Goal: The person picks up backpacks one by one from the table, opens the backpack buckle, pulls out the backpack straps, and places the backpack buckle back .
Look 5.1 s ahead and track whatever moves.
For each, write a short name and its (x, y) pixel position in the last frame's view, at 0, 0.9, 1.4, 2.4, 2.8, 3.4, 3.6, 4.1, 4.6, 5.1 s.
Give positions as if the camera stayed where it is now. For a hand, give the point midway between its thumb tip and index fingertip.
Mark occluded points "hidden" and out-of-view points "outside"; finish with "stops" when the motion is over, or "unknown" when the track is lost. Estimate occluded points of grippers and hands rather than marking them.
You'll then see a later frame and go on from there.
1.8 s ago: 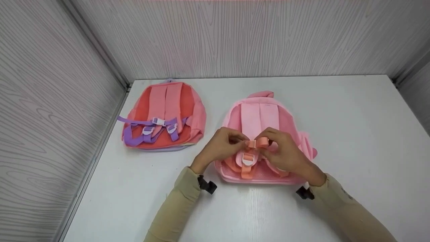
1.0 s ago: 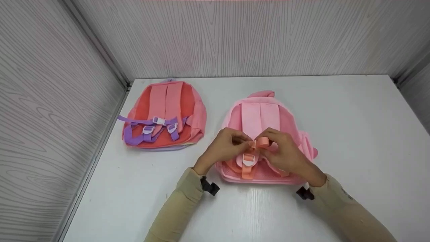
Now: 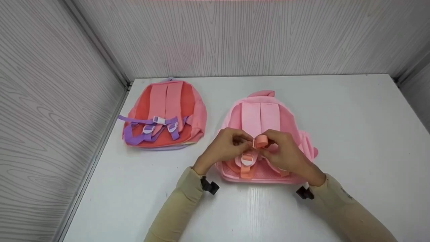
right hand: (253, 144) (251, 144) (253, 140) (244, 140) (246, 139) (250, 137) (253, 136) (259, 136) (263, 137) (262, 135)

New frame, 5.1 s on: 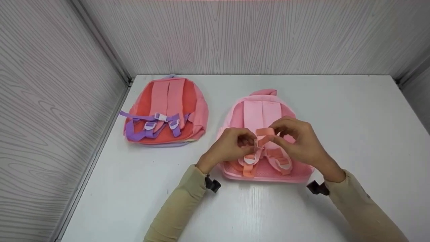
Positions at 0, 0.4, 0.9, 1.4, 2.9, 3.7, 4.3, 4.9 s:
left hand: (254, 143) (254, 143) (254, 143) (254, 143) (266, 145) (274, 144) (281, 145) (287, 145)
right hand: (264, 133) (269, 132) (282, 129) (297, 130) (304, 145) stops

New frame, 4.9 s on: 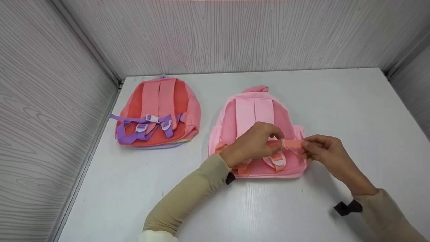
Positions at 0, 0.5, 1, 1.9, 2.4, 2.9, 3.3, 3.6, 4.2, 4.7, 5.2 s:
left hand: (280, 141) (285, 141) (289, 141) (292, 141) (294, 141) (296, 143) (292, 144) (292, 143) (291, 144) (273, 144) (240, 141)
right hand: (298, 140) (298, 141) (298, 141) (298, 143) (299, 143) (299, 144) (298, 145) (298, 145) (301, 143) (303, 145) (303, 149)

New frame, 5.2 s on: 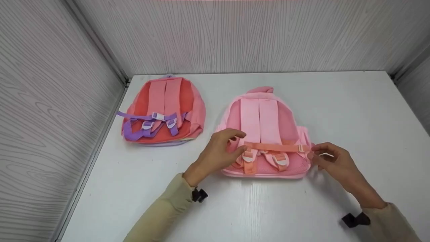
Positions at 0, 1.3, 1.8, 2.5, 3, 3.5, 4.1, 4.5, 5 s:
light pink backpack with orange straps: (261, 136) (262, 135) (264, 134) (274, 130) (283, 125) (294, 120) (306, 115) (313, 112) (323, 107)
left hand: (244, 140) (217, 156) (221, 154) (232, 151) (241, 145) (252, 139) (264, 132) (271, 128) (285, 126)
right hand: (307, 149) (304, 154) (306, 153) (317, 151) (324, 147) (334, 142) (345, 136) (354, 132) (367, 126)

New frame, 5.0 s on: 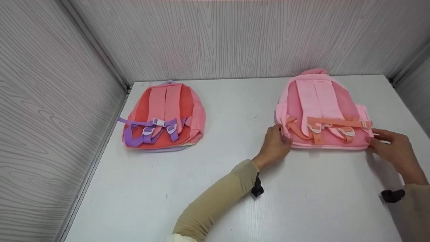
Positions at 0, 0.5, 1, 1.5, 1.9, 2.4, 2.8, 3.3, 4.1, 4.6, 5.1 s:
light pink backpack with orange straps: (322, 112) (330, 109) (337, 107) stops
left hand: (285, 130) (292, 127) (301, 125) (301, 122) (286, 118) (264, 116) (237, 113) (201, 113) (148, 115) (117, 116) (113, 127)
right hand: (367, 130) (376, 128) (386, 126) unknown

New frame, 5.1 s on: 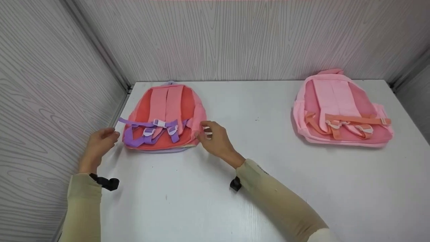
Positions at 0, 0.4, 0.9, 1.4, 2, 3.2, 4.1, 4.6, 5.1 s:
coral backpack with purple straps: (165, 118) (165, 118) (166, 118) (170, 120) (176, 122) (196, 124) (209, 126) (218, 126) (226, 127)
left hand: (114, 127) (122, 129) (124, 129) (128, 131) (136, 134) (157, 137) (169, 138) (178, 138) (187, 140)
right hand: (197, 125) (195, 125) (194, 126) (195, 129) (202, 134) (224, 139) (240, 141) (250, 142) (259, 142)

